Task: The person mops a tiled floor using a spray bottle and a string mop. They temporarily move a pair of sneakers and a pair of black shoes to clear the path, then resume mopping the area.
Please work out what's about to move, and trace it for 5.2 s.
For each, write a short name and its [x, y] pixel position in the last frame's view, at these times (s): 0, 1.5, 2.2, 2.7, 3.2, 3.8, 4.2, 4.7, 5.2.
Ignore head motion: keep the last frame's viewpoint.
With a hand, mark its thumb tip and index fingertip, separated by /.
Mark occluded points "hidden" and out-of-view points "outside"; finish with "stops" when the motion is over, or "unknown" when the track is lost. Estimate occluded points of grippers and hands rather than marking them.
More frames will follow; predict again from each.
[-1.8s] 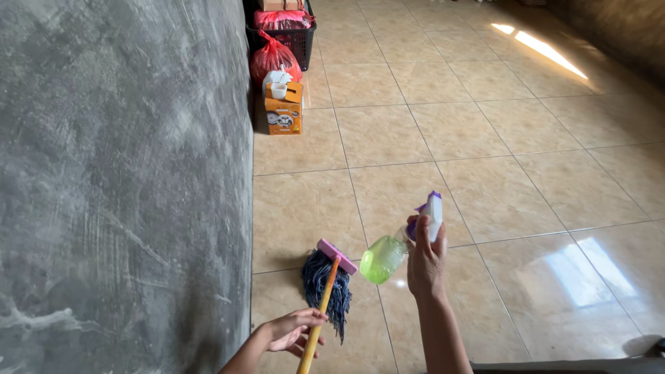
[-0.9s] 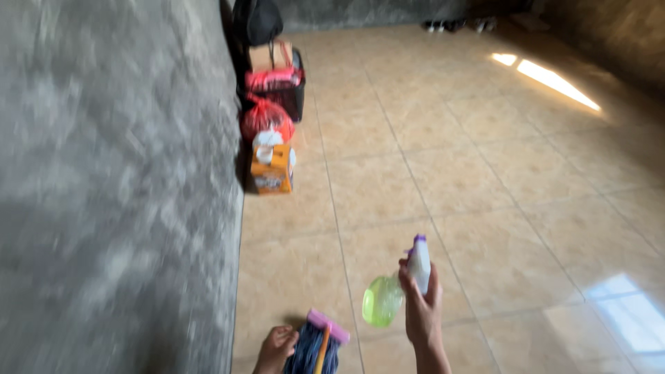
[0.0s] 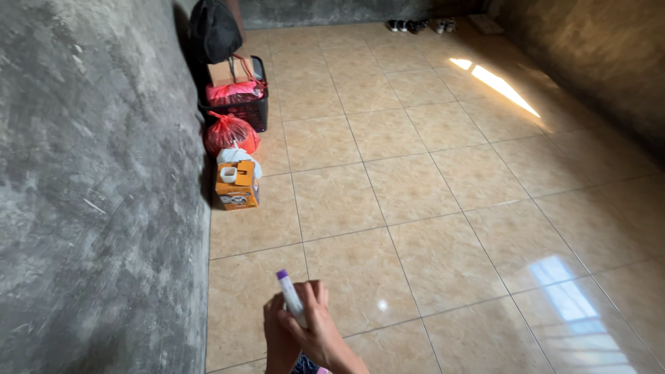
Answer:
string mop with yellow handle: [310, 367] [419, 226] [492, 208] [566, 173] outside outside outside outside outside
green spray bottle with purple nozzle: [294, 303] [335, 203] [415, 169] [500, 144] [594, 116] outside outside outside outside
left hand: [312, 311]/[293, 289] [347, 205]/[339, 196] [426, 172]/[420, 165] [513, 146]/[508, 138] [606, 120]/[601, 113] outside outside outside outside
right hand: [282, 315]/[292, 288] [423, 235]/[422, 221] [503, 218]/[506, 222] [603, 184]/[584, 186] outside outside outside outside outside

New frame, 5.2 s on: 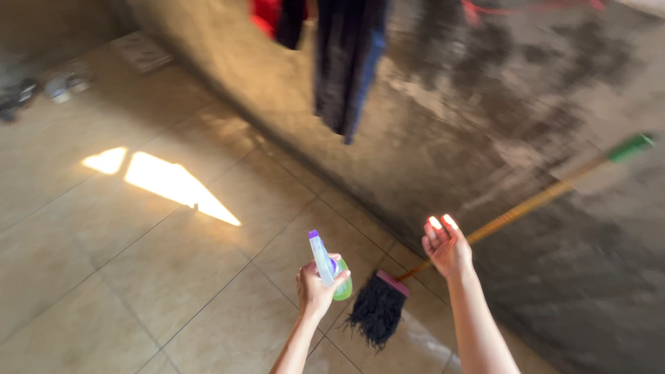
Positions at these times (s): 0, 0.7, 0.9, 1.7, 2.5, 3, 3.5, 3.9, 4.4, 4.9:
green spray bottle with purple nozzle: [332, 270] [111, 267] [36, 286] outside outside outside [22, 129] [54, 122] [78, 124] [73, 118]
left hand: [348, 272]/[336, 257] [127, 256]/[110, 256] [50, 267]/[30, 268] outside outside outside [28, 121]/[24, 131] [59, 120]/[58, 125] [81, 123]/[81, 128] [73, 113]/[77, 122]
right hand: [452, 223]/[445, 216] [161, 271]/[155, 268] [97, 284]/[92, 279] [26, 194]/[26, 195] [13, 138]/[17, 139] [33, 122]/[35, 125] [62, 115]/[65, 117] [79, 119]/[82, 121] [85, 114]/[89, 116] [98, 123]/[101, 116]

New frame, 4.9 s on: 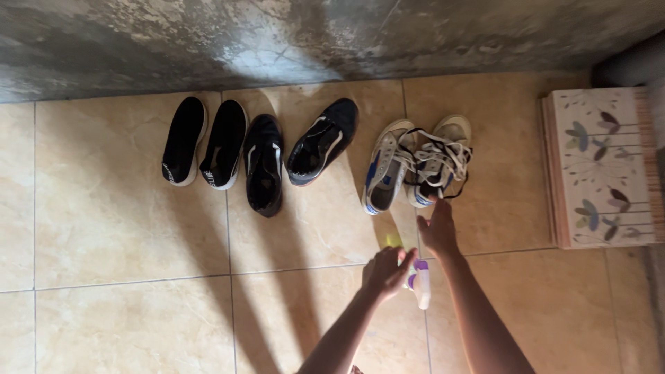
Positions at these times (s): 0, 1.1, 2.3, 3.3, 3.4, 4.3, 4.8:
green spray bottle with purple nozzle: [407, 266] [385, 265] [385, 265] hidden hidden hidden hidden
white and blue sneaker: [388, 166] [330, 184] outside hidden hidden hidden hidden
white and blue sneaker: [441, 160] [395, 177] outside hidden hidden hidden hidden
left hand: [418, 253]/[404, 260] [343, 271]/[353, 252] unknown
right hand: [419, 217]/[432, 198] [384, 248]/[389, 244] outside unknown

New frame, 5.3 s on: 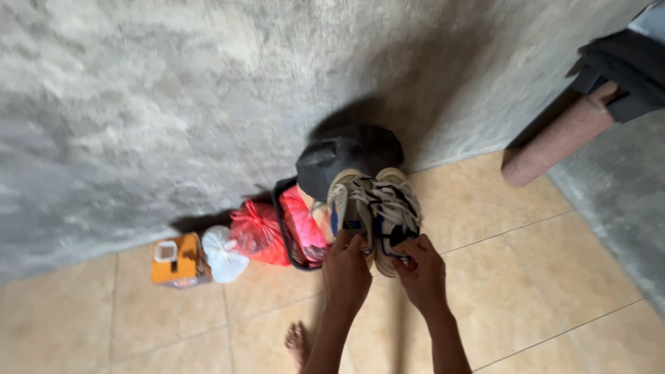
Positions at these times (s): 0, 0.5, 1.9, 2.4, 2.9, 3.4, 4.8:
white and blue sneaker: [351, 210] [330, 176] [250, 141] [225, 203] [235, 207] [240, 229] [302, 278]
white and blue sneaker: [397, 216] [375, 190] [296, 157] [262, 219] [273, 222] [273, 247] [330, 315]
left hand: [359, 250]/[364, 242] [330, 215]/[334, 211] [244, 183]/[248, 178] [218, 241]/[222, 236] [227, 245]/[229, 241] [227, 267]/[231, 263] [272, 320]/[279, 316]
right hand: [388, 259]/[394, 249] [359, 231]/[367, 222] [281, 205]/[283, 194] [248, 258]/[248, 249] [256, 263]/[256, 255] [251, 284]/[254, 276] [292, 342]/[299, 339]

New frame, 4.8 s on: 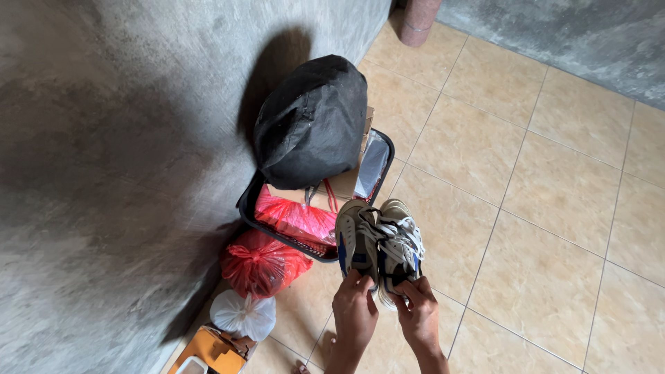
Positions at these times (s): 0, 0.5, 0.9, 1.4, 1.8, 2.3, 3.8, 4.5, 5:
white and blue sneaker: [356, 241] [334, 242] [322, 247] [305, 254] [298, 251] [302, 233] [194, 288] [230, 263] [231, 281]
white and blue sneaker: [399, 246] [375, 243] [364, 246] [346, 249] [340, 245] [347, 231] [212, 264] [245, 247] [248, 257]
left hand: [367, 293]/[371, 284] [351, 291]/[355, 281] [345, 292]/[348, 283] [336, 295]/[339, 288] [334, 290]/[337, 284] [338, 277]/[342, 270] [261, 307]/[260, 299] [281, 281]/[280, 274] [292, 285]/[280, 268]
right hand: [391, 292]/[395, 285] [375, 289]/[380, 281] [369, 289]/[372, 282] [362, 291]/[365, 283] [360, 288]/[363, 279] [365, 277]/[368, 268] [284, 290]/[279, 286] [297, 260]/[293, 257] [299, 271]/[289, 255]

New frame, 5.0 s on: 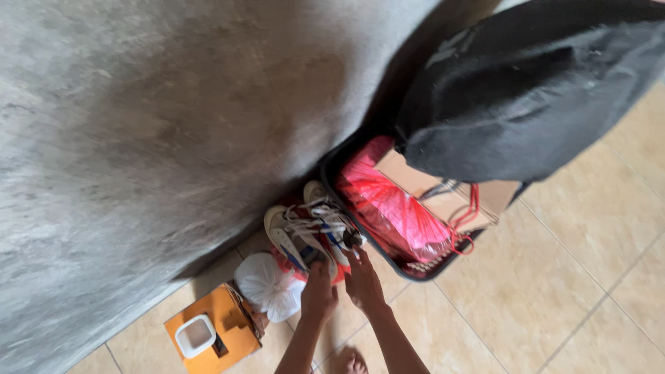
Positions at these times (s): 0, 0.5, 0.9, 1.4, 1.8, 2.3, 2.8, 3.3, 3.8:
left hand: [335, 285]/[328, 260] [361, 311]/[353, 287] outside outside outside outside outside outside outside
right hand: [350, 275]/[346, 250] [377, 321]/[383, 300] outside outside outside outside outside outside outside

